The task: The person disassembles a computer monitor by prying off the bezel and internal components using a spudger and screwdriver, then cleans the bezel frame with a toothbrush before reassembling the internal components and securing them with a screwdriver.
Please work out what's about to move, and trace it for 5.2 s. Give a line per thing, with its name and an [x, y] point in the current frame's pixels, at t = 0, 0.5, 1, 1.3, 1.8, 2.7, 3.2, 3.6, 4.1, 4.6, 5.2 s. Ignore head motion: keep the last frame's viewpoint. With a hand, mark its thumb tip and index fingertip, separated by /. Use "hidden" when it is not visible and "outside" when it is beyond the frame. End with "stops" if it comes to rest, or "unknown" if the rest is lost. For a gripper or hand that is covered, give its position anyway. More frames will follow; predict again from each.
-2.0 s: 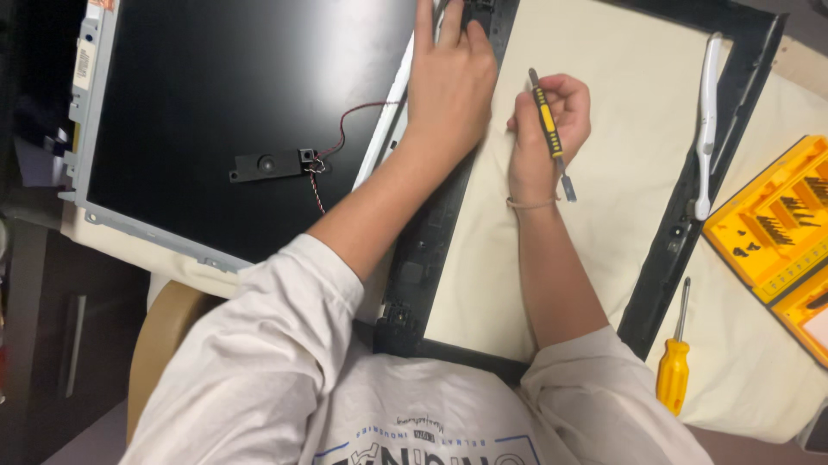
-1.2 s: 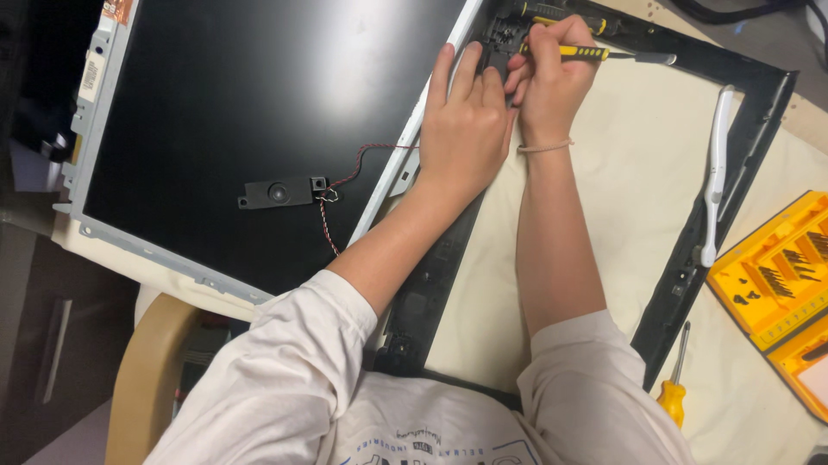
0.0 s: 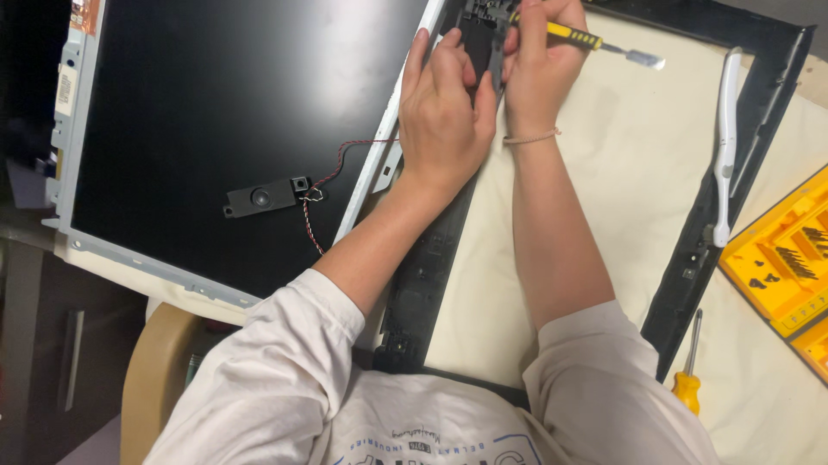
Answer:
yellow and black metal spudger: [576, 37] [512, 52] [545, 43] [582, 51] [560, 59] [561, 61] [518, 76] [519, 81] [562, 66] [564, 91] [598, 272]
black rectangular speaker module: [477, 46] [470, 43] [478, 45] [474, 48] [477, 49] [478, 45] [476, 46] [482, 54] [380, 33] [112, 198] [252, 216]
left hand: [474, 73]/[467, 79] [468, 68]/[470, 80] [476, 86]/[474, 83] [480, 87]/[470, 66] [483, 71]/[470, 59] [473, 65]/[466, 73] [475, 60]/[463, 67] [495, 61]/[467, 72] [395, 62]/[350, 5] [153, 230]/[108, 187] [232, 240]/[219, 165]
right hand: outside/[528, 22] [498, 26]/[509, 29] [490, 49]/[525, 21] [539, 9]/outside [506, 29]/[530, 43] [528, 4]/[539, 26] [494, 68]/[495, 45] [509, 48]/[498, 33] [560, 8]/[555, 2] [543, 91]/[561, 144] [589, 279]/[599, 291]

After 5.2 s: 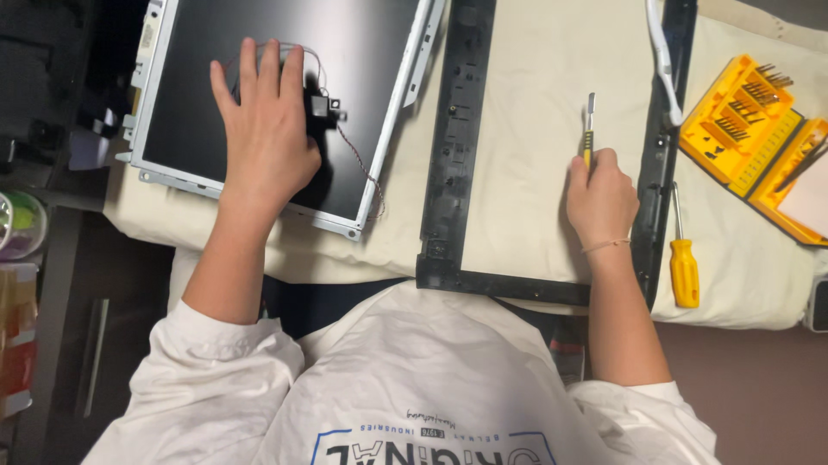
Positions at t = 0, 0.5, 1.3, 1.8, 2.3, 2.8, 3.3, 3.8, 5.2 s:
yellow and black metal spudger: [587, 147] [689, 182] [689, 194] stops
black rectangular speaker module: [314, 107] [294, 109] stops
white toothbrush: [661, 52] [661, 52] [652, 56] outside [714, 247] [760, 286] outside [644, 255] [666, 174]
black and yellow precision screwdriver: outside outside outside [590, 39] [660, 132] [730, 224] [726, 233] stops
black plastic monitor bezel frame: [559, 123] [559, 123] [559, 123] [559, 123] [559, 123] [559, 123] [534, 119] [530, 118] [526, 134]
left hand: [293, 138]/[294, 53] [480, 222]/[485, 180] [534, 122]/[539, 84] unknown
right hand: [582, 159]/[591, 174] [686, 198]/[685, 198] [653, 81]/[660, 84] [825, 194]/[816, 201] [696, 220]/[705, 202] [726, 255]/[743, 247] [779, 300]/[773, 264] [641, 281]/[650, 254] [658, 198]/[669, 174]

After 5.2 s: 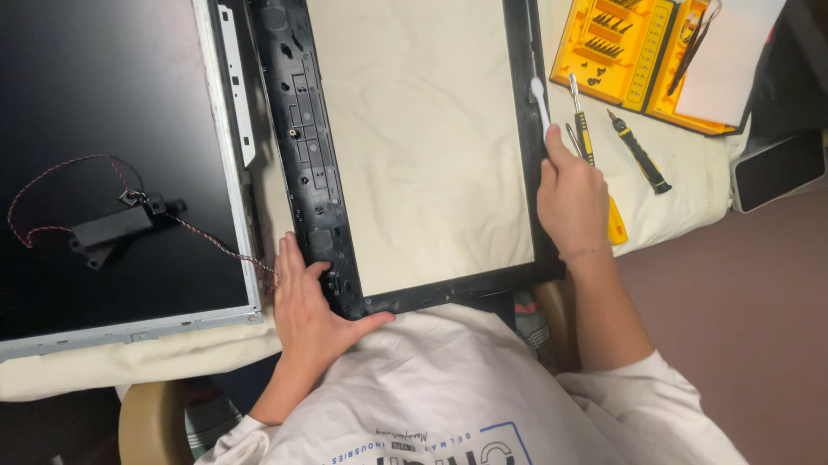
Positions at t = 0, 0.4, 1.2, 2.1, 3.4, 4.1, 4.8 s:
white toothbrush: [549, 136] [531, 119] [535, 46] outside outside outside outside
black plastic monitor bezel frame: [411, 123] [409, 125] [410, 121] [407, 124] [425, 104] [421, 104] [424, 96]
left hand: [392, 320]/[325, 268] [393, 324]/[315, 239] [392, 316]/[325, 239] [391, 314]/[326, 237] [363, 278]/[337, 234] stops
right hand: [549, 163]/[553, 131] [535, 138]/[535, 112] [537, 72]/[537, 41] [516, 19]/outside outside outside outside

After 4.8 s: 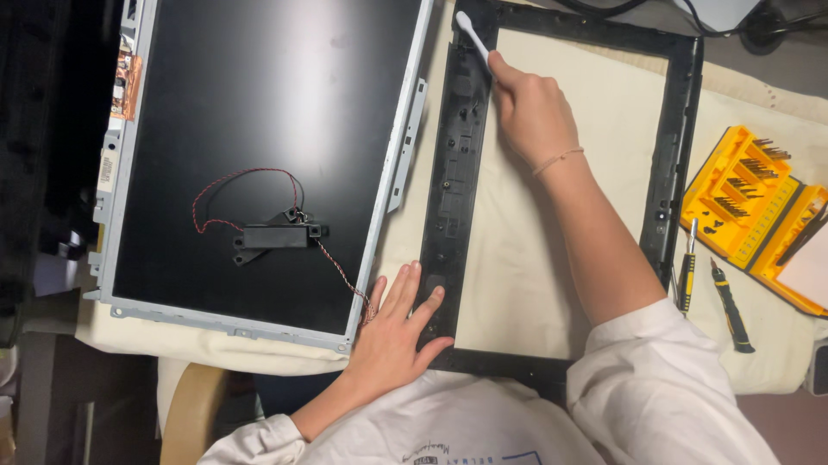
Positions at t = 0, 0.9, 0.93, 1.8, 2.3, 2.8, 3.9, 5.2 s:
white toothbrush: [489, 58] [509, 125] [510, 122] [510, 119] [492, 157] [474, 153] [489, 174] [452, 185]
black plastic monitor bezel frame: [556, 196] [558, 196] [558, 197] [557, 197] [558, 197] [558, 197] [553, 202] [545, 210]
left hand: [453, 340]/[441, 292] [452, 339]/[441, 289] [452, 339]/[441, 289] [454, 339]/[441, 291] [455, 341]/[444, 290] [455, 341]/[442, 290] [457, 345]/[420, 265] [447, 357]/[411, 282]
right hand: [506, 85]/[488, 61] [529, 144]/[515, 116] [529, 142]/[515, 114] [524, 146]/[513, 115] [502, 191]/[499, 160] [488, 179]/[480, 150] [503, 202]/[498, 175] [462, 218]/[458, 185]

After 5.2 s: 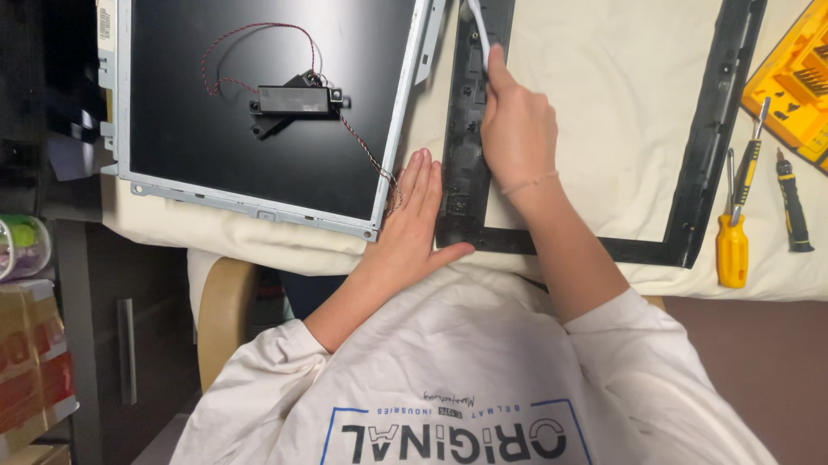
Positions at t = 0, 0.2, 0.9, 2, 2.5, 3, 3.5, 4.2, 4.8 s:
white toothbrush: [486, 52] [476, 87] [484, 159] [521, 193] [514, 217] [489, 216] [508, 254] [555, 277] [639, 285]
black plastic monitor bezel frame: [595, 71] [596, 71] [590, 72] [596, 72] [599, 74] [601, 83] [596, 91] [591, 123] [590, 137]
right hand: [497, 92]/[492, 52] [488, 128]/[486, 89] [498, 184]/[488, 150] [541, 224]/[526, 190] [524, 247]/[514, 209] [506, 243]/[494, 213] [521, 297]/[507, 256] [563, 317]/[550, 278] [633, 316]/[637, 282]

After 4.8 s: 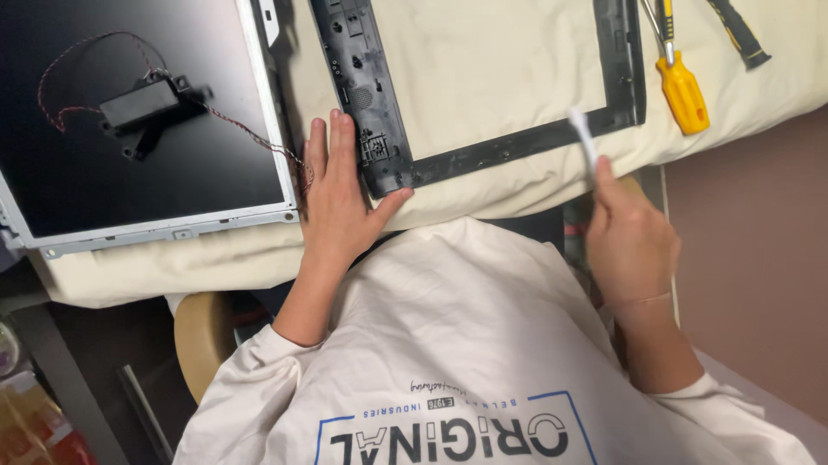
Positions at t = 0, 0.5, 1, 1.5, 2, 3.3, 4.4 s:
white toothbrush: [595, 165] [621, 159] [623, 143] [624, 124] [608, 53] outside hidden
black plastic monitor bezel frame: [472, 26] [465, 24] [463, 7] [458, 1] outside outside outside
left hand: [410, 190]/[343, 117] [398, 191]/[336, 125] [490, 204]/[492, 147] [479, 200]/[493, 147] [473, 193]/[489, 147] [451, 181]/[486, 146] [470, 178]/[494, 144]
right hand: [600, 200]/[593, 164] [629, 196]/[629, 160] [622, 174]/[628, 136] [625, 155]/[629, 118] [608, 89]/[611, 52] outside [547, 99]/[550, 78]

